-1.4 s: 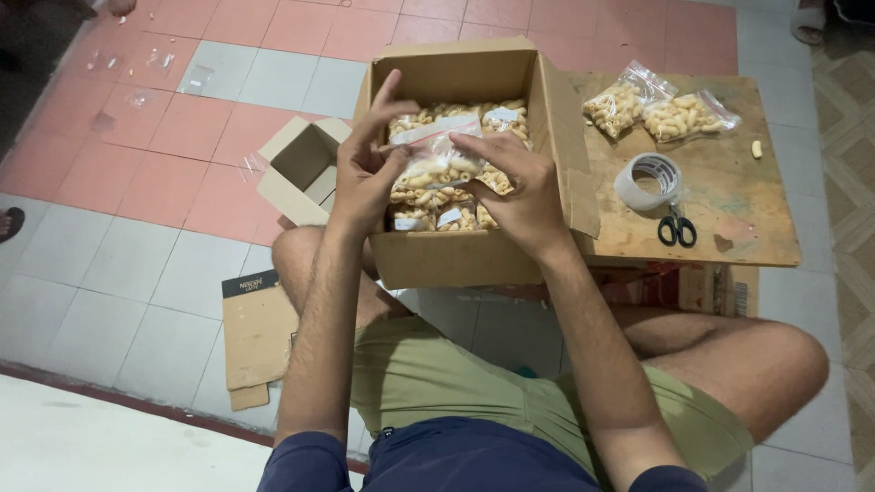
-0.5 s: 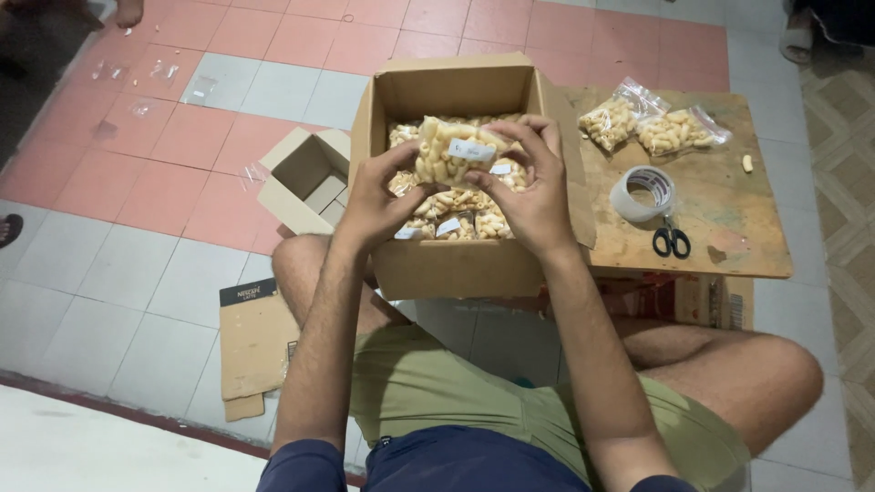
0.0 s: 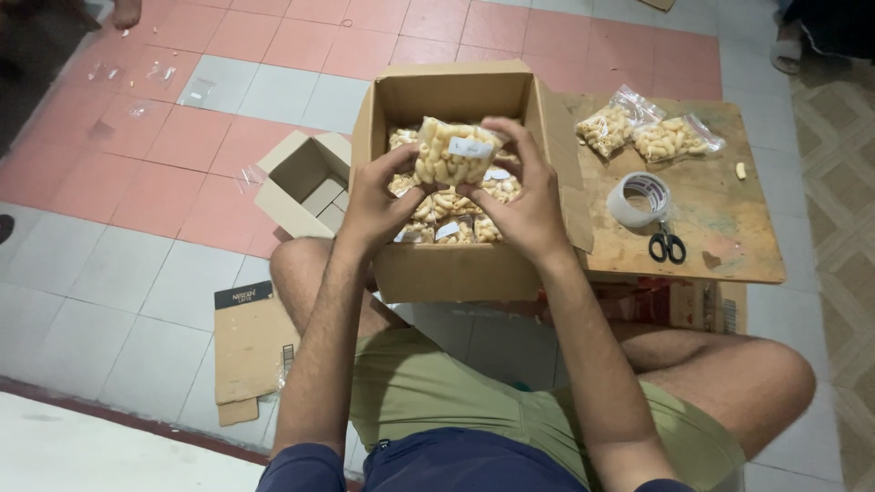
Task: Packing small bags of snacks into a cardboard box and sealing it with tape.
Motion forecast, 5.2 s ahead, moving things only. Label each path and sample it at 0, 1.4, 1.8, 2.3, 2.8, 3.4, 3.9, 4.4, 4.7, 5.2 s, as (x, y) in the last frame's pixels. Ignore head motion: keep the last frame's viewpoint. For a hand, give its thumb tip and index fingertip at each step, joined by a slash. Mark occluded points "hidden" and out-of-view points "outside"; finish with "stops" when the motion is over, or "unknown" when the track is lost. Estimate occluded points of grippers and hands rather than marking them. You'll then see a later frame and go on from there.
clear zip bag of snacks: (454, 152) (456, 223) (465, 226) stops
clear zip bag of snacks: (614, 123) (614, 123) (614, 123) (614, 123) (619, 115) (556, 103) (481, 134) (503, 151) stops
left hand: (438, 185)/(434, 160) (424, 165)/(441, 140) (428, 161)/(444, 144) (427, 149)/(439, 137) (434, 154)/(445, 143) (506, 184)/(508, 157) (492, 176)/(476, 136) (502, 179)/(491, 143) (494, 171)/(488, 148) (492, 167)/(483, 149)
right hand: (454, 191)/(488, 118) (454, 221)/(476, 239) (522, 214)/(502, 210) (626, 154)/(626, 125) (604, 146)/(606, 129) (568, 156)/(611, 107) (516, 166)/(530, 131) (532, 156)/(536, 150) (520, 162)/(522, 146) (528, 158)/(532, 148)

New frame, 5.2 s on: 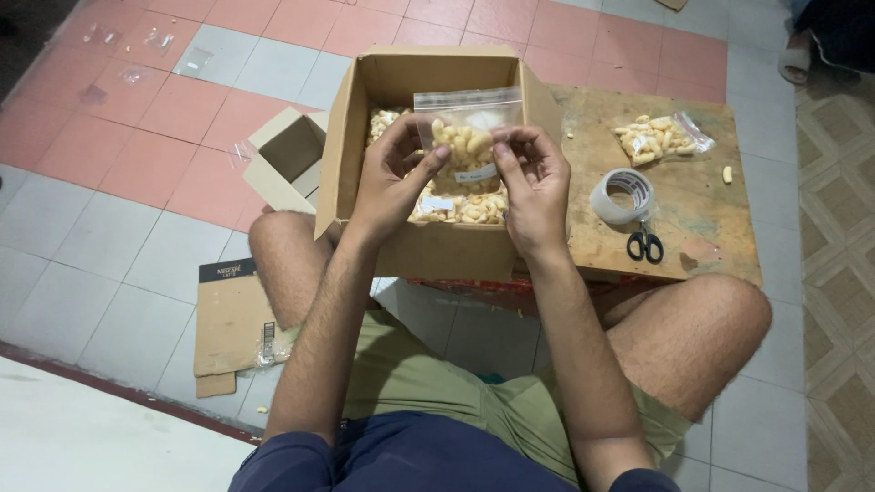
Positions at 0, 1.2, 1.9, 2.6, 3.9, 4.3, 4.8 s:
clear zip bag of snacks: (469, 137) (463, 157) (450, 167) (436, 171) (461, 174) (455, 182) (461, 185)
left hand: (455, 147)/(448, 128) (456, 156)/(445, 122) (425, 137)/(404, 92) (404, 139)/(378, 79) (411, 158)/(465, 142) (407, 188)/(452, 158) (425, 166)/(441, 171)
right hand: (496, 142)/(500, 132) (468, 152)/(467, 149) (427, 206)/(444, 135) (424, 201)/(450, 136) (433, 212)/(478, 127) (428, 220)/(464, 136) (429, 213)/(457, 148)

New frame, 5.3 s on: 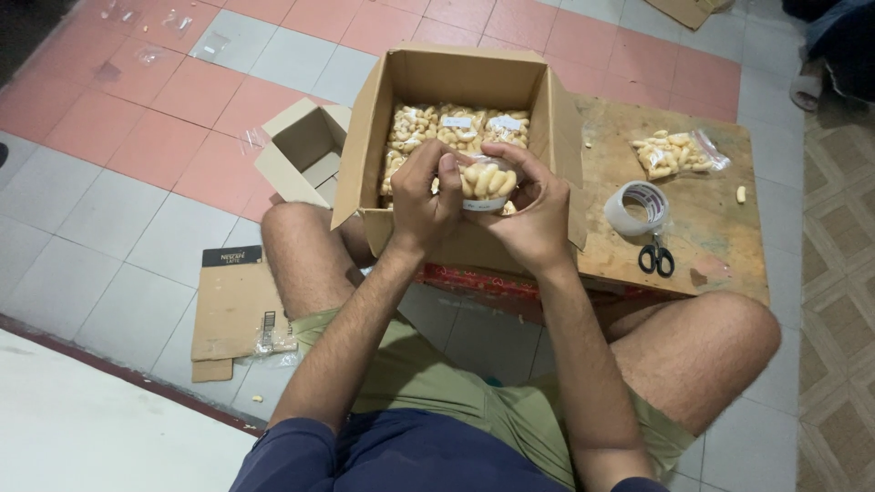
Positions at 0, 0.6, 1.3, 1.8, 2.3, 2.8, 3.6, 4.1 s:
clear zip bag of snacks: (485, 182) (483, 185) (497, 159) (465, 168) (403, 191) stops
left hand: (448, 156)/(464, 167) (447, 166)/(459, 176) (493, 177)/(470, 134) (456, 188)/(442, 143) (330, 149)/(344, 99) (360, 145)/(365, 105) (381, 141)/(392, 125) (443, 162)/(432, 165)
right hand: (452, 207)/(485, 143) (454, 208)/(472, 155) (476, 189)/(504, 142) (472, 192)/(460, 147) (394, 202)/(397, 179) (403, 211)/(404, 185) (488, 226)/(482, 215) (474, 246)/(478, 221)

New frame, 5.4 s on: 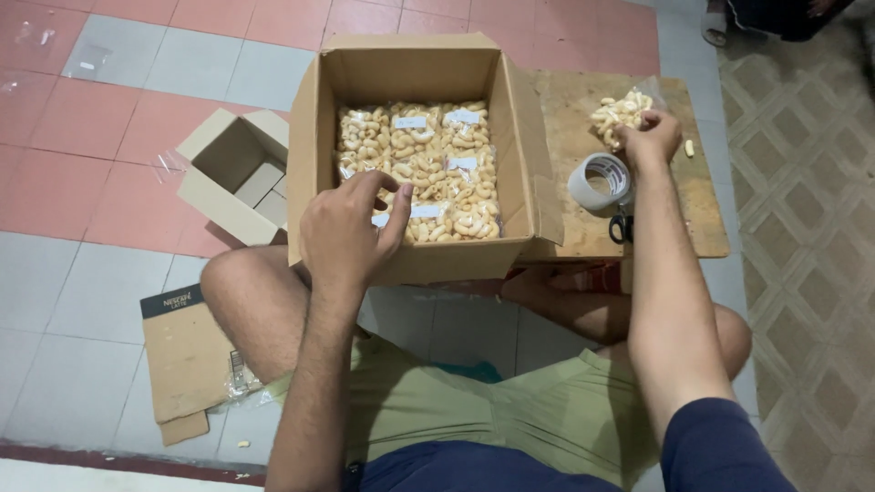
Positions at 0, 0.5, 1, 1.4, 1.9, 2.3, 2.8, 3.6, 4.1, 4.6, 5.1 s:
clear zip bag of snacks: (625, 115) (602, 50) (391, 157) (426, 169) (405, 176) (406, 220) (409, 229) (444, 235) (494, 243) (560, 254) (583, 233)
left hand: (408, 191)/(394, 195) (397, 182)/(389, 186) (392, 175)/(375, 154) (398, 196)/(378, 180) (385, 207)/(369, 176) (392, 235)/(398, 189) (384, 238)/(396, 229) (407, 256)/(422, 221) (473, 256)/(469, 242) (520, 291)/(514, 230) (483, 255)/(488, 240)
right hand: (616, 129)/(642, 116) (598, 80)/(622, 58) (429, 191)/(401, 146) (439, 184)/(440, 158) (423, 187)/(421, 159) (401, 242)/(394, 199) (412, 174)/(398, 176) (443, 187)/(428, 150) (476, 323)/(475, 196) (551, 289)/(574, 230) (564, 244)/(594, 217)

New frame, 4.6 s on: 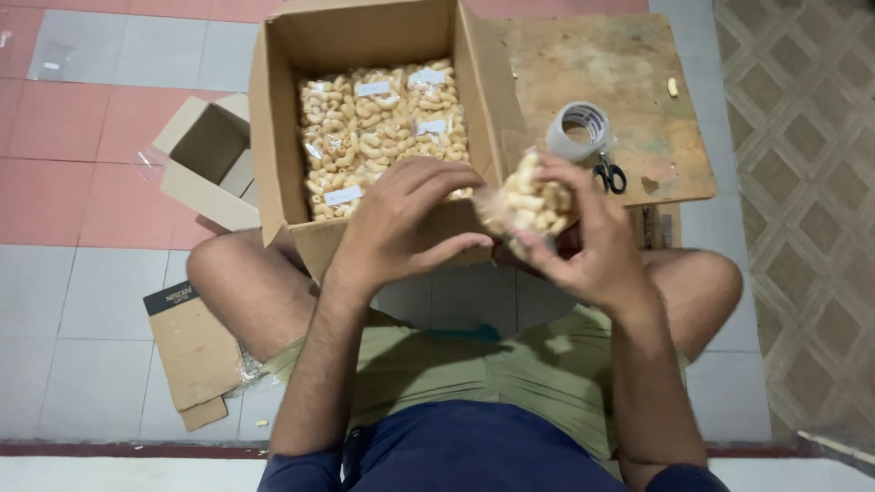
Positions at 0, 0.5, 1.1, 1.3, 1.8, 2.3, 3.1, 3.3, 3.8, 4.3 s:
clear zip bag of snacks: (530, 204) (562, 183) (554, 161) (546, 179) stops
large brown cardboard box: (380, 133) (380, 133) (380, 133) (380, 133) (378, 130) (346, 113) (354, 110) (351, 111) (366, 119) (407, 141)
left hand: (489, 245)/(478, 183) (456, 213)/(459, 197) (404, 207)/(393, 167) (351, 163)/(316, 108) (281, 185)/(302, 200) (271, 192)/(283, 205) (274, 193)/(285, 203) (276, 196)/(284, 207) (277, 187)/(294, 207) (309, 193)/(319, 203)
right hand: (523, 240)/(540, 177) (544, 196)/(571, 165) (562, 159)/(564, 138) (544, 128)/(537, 102) (401, 109)/(393, 91) (372, 72)/(365, 68) (384, 105)/(375, 91) (377, 100)/(370, 90) (385, 123)/(381, 110) (436, 145)/(425, 131)

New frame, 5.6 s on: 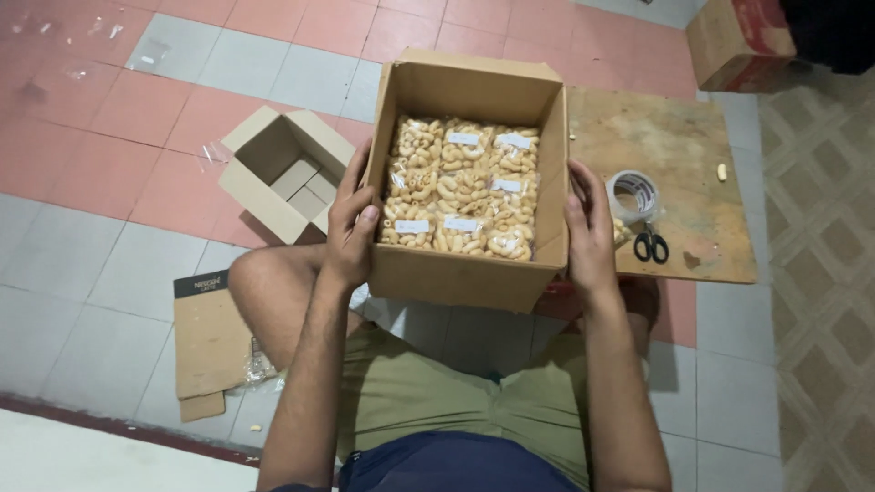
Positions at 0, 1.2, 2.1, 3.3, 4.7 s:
large brown cardboard box: (466, 182) (464, 197) (486, 198) (505, 191) (506, 186)
left hand: (377, 210)/(386, 218) (425, 261)/(429, 249) (364, 155)/(329, 140) (462, 267)/(445, 200) (461, 266)/(461, 226)
right hand: (570, 196)/(573, 162) (666, 283)/(604, 238) (636, 270)/(643, 244) (538, 237)/(552, 178) (624, 139)/(626, 119)

